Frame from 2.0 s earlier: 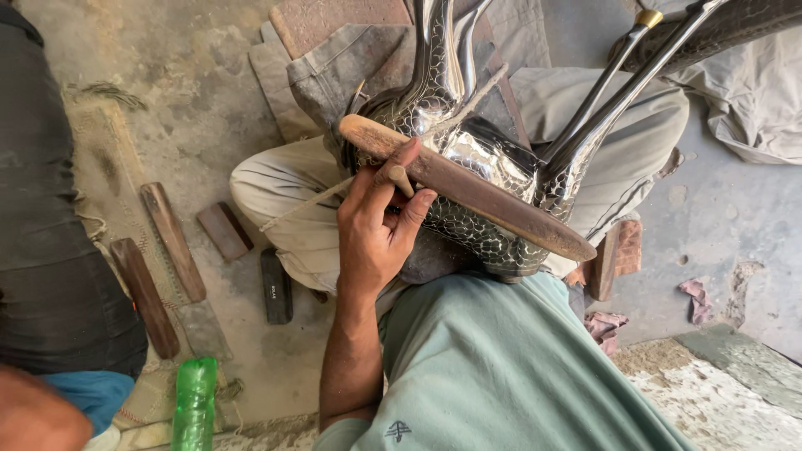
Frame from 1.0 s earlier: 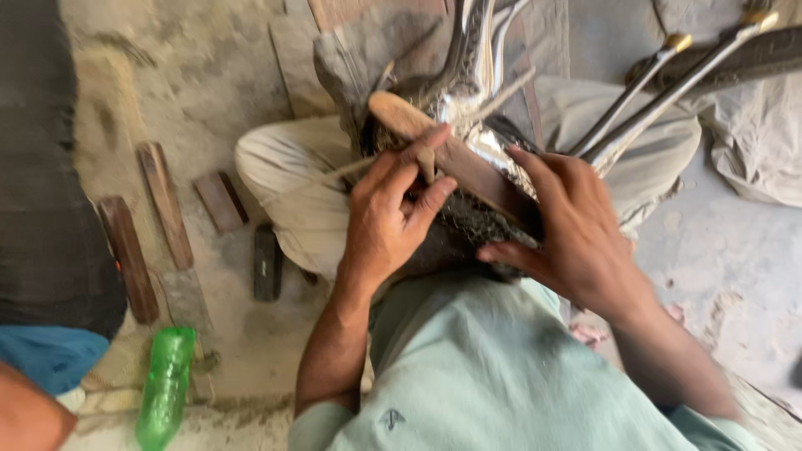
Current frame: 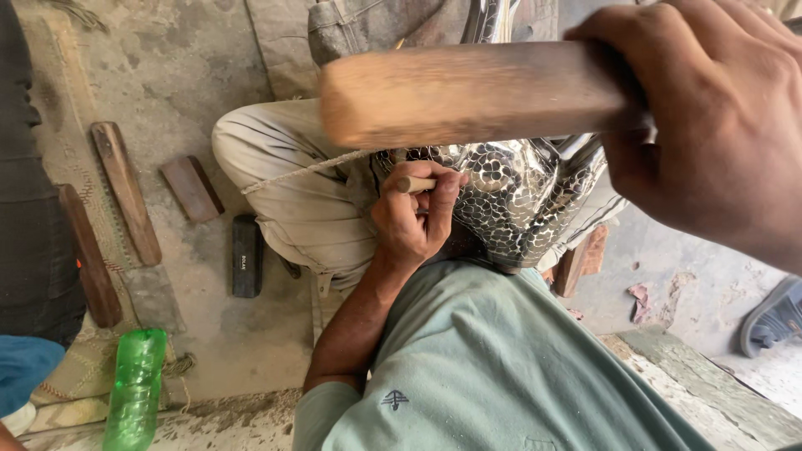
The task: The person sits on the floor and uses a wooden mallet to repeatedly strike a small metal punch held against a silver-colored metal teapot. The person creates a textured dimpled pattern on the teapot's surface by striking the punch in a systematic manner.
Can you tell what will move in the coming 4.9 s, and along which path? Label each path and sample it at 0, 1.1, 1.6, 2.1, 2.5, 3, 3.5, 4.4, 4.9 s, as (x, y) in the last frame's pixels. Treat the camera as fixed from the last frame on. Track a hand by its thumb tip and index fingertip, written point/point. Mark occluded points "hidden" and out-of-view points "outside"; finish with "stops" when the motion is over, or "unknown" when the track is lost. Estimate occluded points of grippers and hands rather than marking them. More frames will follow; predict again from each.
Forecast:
wooden mallet stick: (514, 91) (454, 133) (426, 126) (423, 140) (479, 171) (527, 126) (527, 131) (492, 140) (469, 177)
left hand: (453, 178)/(435, 176) (446, 190)/(427, 173) (445, 195)/(431, 182) (450, 200)/(437, 196) (443, 203)/(435, 195) (458, 188)/(439, 183) (461, 195)/(444, 190) (455, 196)/(437, 184) (460, 199)/(443, 189)
right hand: (622, 102)/(605, 37) (556, 70)/(516, 48) (528, 79)/(486, 45) (530, 100)/(492, 62) (588, 130)/(546, 92) (648, 118)/(599, 75) (624, 107)/(595, 76) (585, 124)/(557, 86) (557, 133)/(532, 94)

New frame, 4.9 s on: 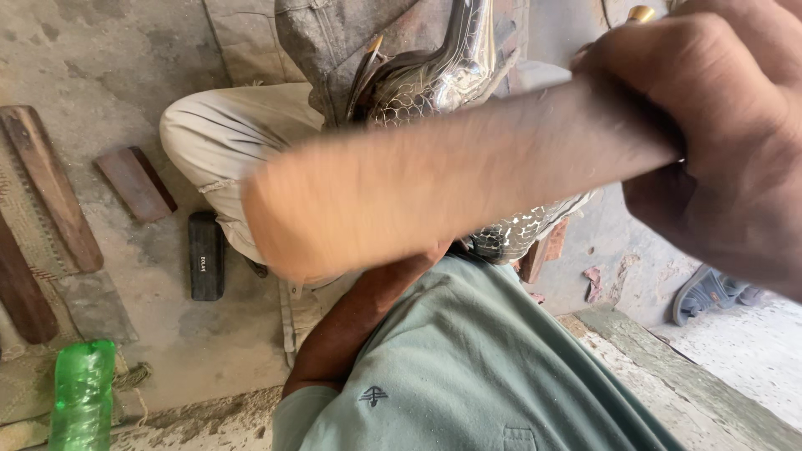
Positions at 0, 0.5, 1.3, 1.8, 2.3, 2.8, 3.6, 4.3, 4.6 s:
wooden mallet stick: (495, 169) (548, 161) (533, 192) (521, 174) (527, 207) (561, 171) (570, 149) (586, 144) (566, 155)
left hand: (454, 188)/(436, 177) (460, 196)/(440, 183) (457, 199)/(443, 198) (463, 205)/(459, 191) (461, 203)/(443, 191) (457, 202)/(444, 175) (468, 192)/(455, 185) (475, 181)/(461, 186) (465, 195)/(462, 185)
right hand: (600, 119)/(579, 74) (588, 164)/(588, 112) (620, 147)/(603, 114) (635, 145)/(605, 86) (604, 160)/(590, 110) (619, 166)/(600, 122) (631, 136)/(591, 100) (678, 93)/(638, 56) (683, 120)/(656, 58)

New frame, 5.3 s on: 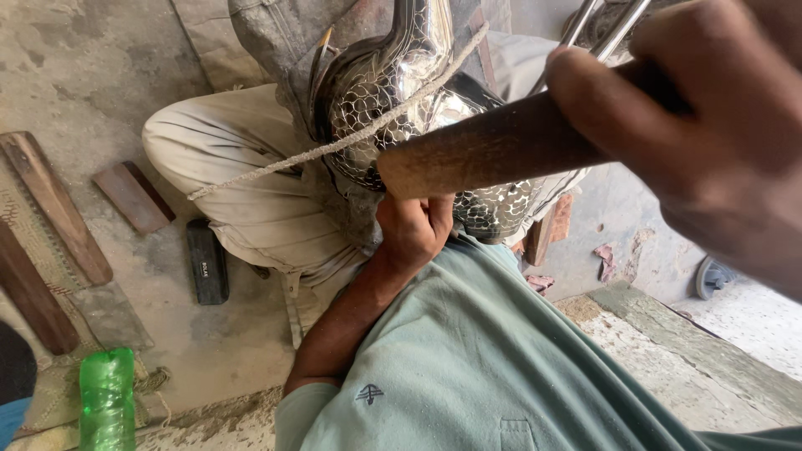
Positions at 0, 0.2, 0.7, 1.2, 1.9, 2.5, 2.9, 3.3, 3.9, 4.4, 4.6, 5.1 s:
wooden mallet stick: (545, 135) (535, 143) (534, 161) (727, 65) (600, 141) (620, 137) (635, 215) (652, 125) (633, 127) (615, 167) (609, 172) (647, 141)
small wooden-handled metal punch: hidden hidden hidden (297, 208) (387, 233) (441, 227) (411, 223) (376, 219) (463, 184) (416, 190) (395, 192) (340, 198)
left hand: (444, 187)/(438, 183) (442, 188)/(436, 185) (448, 186)/(430, 179) (321, 197)/(296, 195) (424, 233)/(394, 215) (469, 222)/(457, 216) (452, 220)/(446, 215) (418, 217)/(385, 202) (493, 185)/(477, 186) (461, 196)/(445, 201) (464, 197)/(444, 204) (393, 192)/(360, 184)
right hand: (630, 113)/(569, 56) (605, 109)/(549, 51) (638, 157)/(589, 88) (661, 103)/(688, 70) (563, 155)/(570, 152) (579, 167)/(596, 152) (620, 187)/(632, 185) (605, 183)/(629, 157) (663, 156)/(687, 116) (639, 150)/(662, 108) (653, 164)/(665, 115) (634, 156)/(647, 117)

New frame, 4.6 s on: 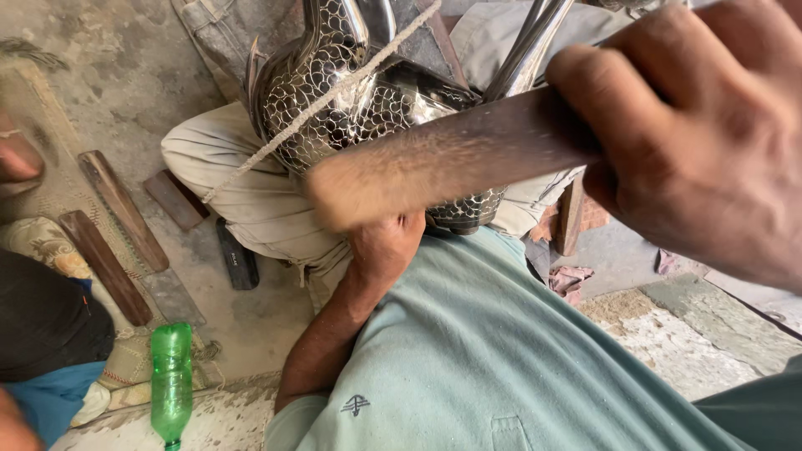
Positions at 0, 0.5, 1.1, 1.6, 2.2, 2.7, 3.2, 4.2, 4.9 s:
wooden mallet stick: (526, 140) (580, 99) (564, 60) (420, 80) (426, 44) (466, 12) (463, 15) (431, 104) (454, 121)
small wooden-handled metal punch: (322, 178) (265, 187) (359, 158) (366, 157) (374, 156) (374, 156) (376, 157) hidden hidden
left hand: (424, 180)/(403, 189) (323, 179)/(286, 172) (390, 165)/(372, 150) (400, 159)/(388, 157) (400, 162)/(387, 159) (403, 162)/(391, 154) (405, 164)/(393, 153) (397, 168)/(387, 166) (403, 183)/(396, 181)
right hand: (586, 127)/(573, 64) (573, 119)/(571, 69) (553, 95)/(542, 50) (530, 70)/(508, 33) (533, 43)/(503, 16) (550, 26)/(514, 2) (566, 27)/outside (538, 62)/(477, 13) (524, 96)/(482, 26)

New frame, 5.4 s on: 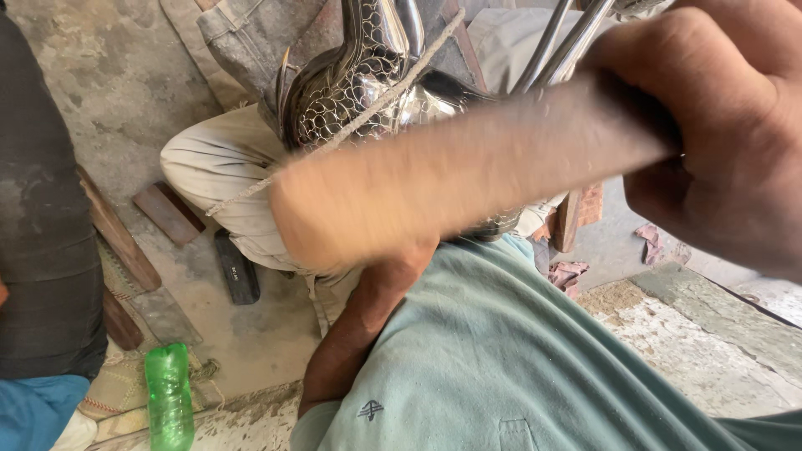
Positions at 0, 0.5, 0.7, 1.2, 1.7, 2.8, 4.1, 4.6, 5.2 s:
wooden mallet stick: (508, 160) (553, 138) (554, 139) (541, 171) (516, 158) (533, 159) (541, 136) (545, 142) (541, 158)
left hand: (435, 199)/(426, 186) (439, 198)/(421, 176) (436, 201)/(420, 181) (430, 204)/(412, 184) (422, 198)/(413, 183) (429, 201)/(411, 196) (431, 201)/(423, 195) stops
right hand: (634, 131)/(603, 60) (642, 139)/(607, 78) (644, 154)/(610, 88) (612, 158)/(598, 96) (638, 135)/(599, 91) (585, 133)/(569, 102) (606, 110)/(574, 83) (628, 126)/(603, 90) (615, 146)/(601, 105)

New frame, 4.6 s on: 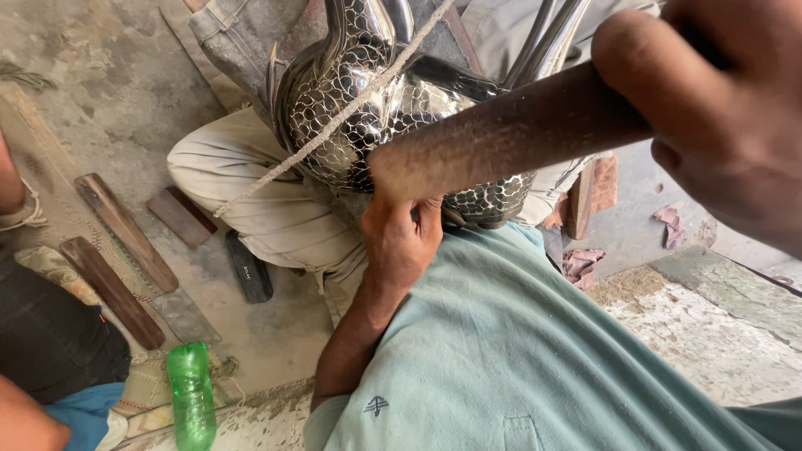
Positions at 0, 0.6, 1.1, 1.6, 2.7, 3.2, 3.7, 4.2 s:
wooden mallet stick: (551, 120) (548, 138) (580, 149) (610, 108) (633, 155) (562, 201) (480, 226) (520, 228)
small wooden-handled metal punch: hidden hidden (377, 202) (267, 225) (402, 221) (421, 218) hidden hidden
left hand: (440, 187)/(428, 177) (440, 197)/(428, 180) (409, 188)/(393, 182) (312, 210)/(269, 204) (432, 225)/(409, 209) (448, 217)/(432, 210) (449, 208)/(437, 202) (459, 207)/(447, 192)
right hand: (643, 98)/(612, 58) (629, 120)/(610, 76) (658, 137)/(663, 87) (571, 118)/(590, 99) (589, 194)/(602, 168) (612, 222)/(609, 211) (586, 229)/(548, 216) (591, 231)/(549, 214)

